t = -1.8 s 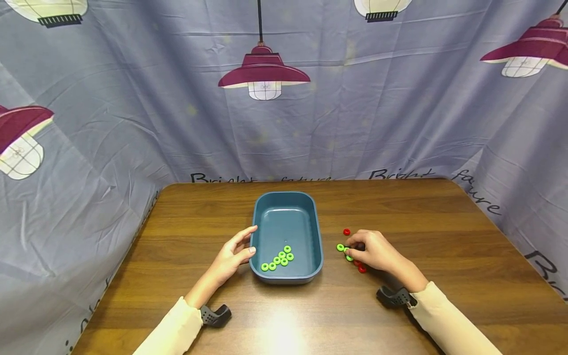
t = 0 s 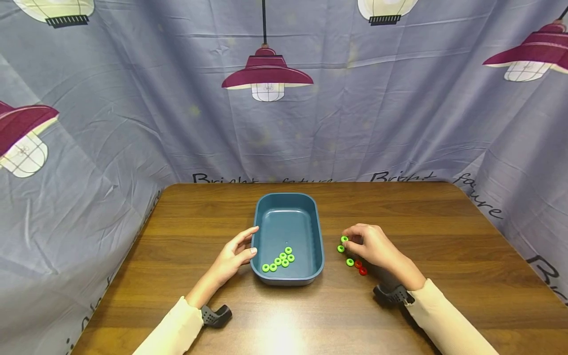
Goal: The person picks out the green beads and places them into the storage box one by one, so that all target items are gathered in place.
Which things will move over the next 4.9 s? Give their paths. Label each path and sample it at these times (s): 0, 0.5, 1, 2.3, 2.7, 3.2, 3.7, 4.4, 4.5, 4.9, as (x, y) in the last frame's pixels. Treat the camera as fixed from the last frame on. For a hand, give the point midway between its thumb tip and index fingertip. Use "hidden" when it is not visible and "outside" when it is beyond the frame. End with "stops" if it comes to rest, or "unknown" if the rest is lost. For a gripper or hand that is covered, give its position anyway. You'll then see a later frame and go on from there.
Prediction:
green ring bead: (344, 240) (320, 229) (285, 238) (272, 256) stops
right hand: (349, 242) (325, 231) (289, 241) (277, 257) (277, 258) (278, 259) (277, 256) (299, 239) (306, 236) (330, 236)

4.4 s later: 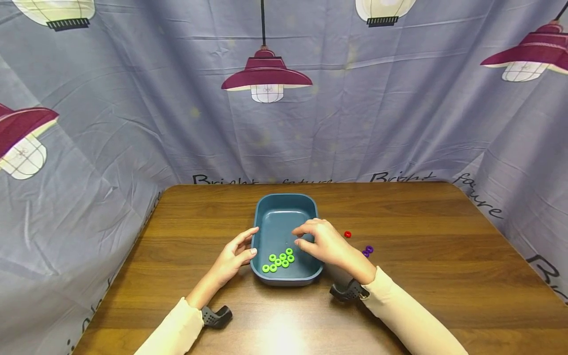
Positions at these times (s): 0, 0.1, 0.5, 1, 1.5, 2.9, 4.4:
right hand: (299, 239) (306, 237) (330, 236) (339, 254) (338, 258) (354, 256) (358, 261)

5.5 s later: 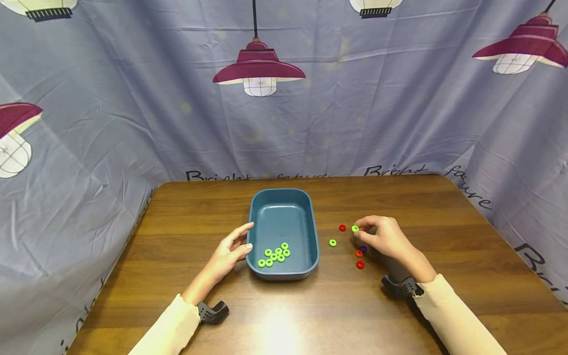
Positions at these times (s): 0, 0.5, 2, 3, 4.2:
green ring bead: (355, 229) (337, 223) (278, 240) (277, 245) (278, 245)
right hand: (361, 232) (343, 225) (284, 244) (290, 246) (299, 232)

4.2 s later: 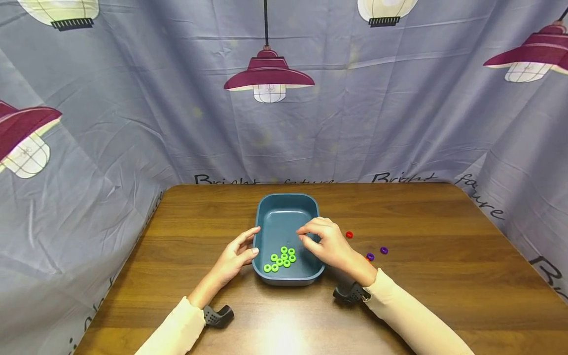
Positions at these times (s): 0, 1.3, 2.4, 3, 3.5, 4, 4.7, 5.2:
right hand: (305, 237) (351, 244) (348, 248) (346, 249) stops

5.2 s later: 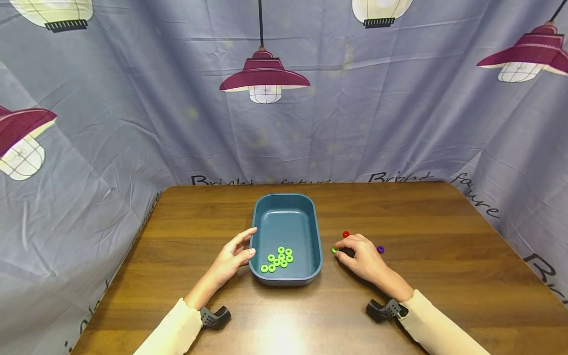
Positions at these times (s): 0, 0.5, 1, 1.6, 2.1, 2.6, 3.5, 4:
green ring bead: (335, 250) (335, 250) (335, 250) (335, 250) (335, 249) (336, 243) (287, 245) (291, 247)
left hand: (260, 241) (256, 237) (233, 220) (238, 224) (250, 237) (255, 242) stops
right hand: (341, 252) (346, 246) (368, 229) (351, 242) (340, 251) (340, 245) (292, 247) (302, 250)

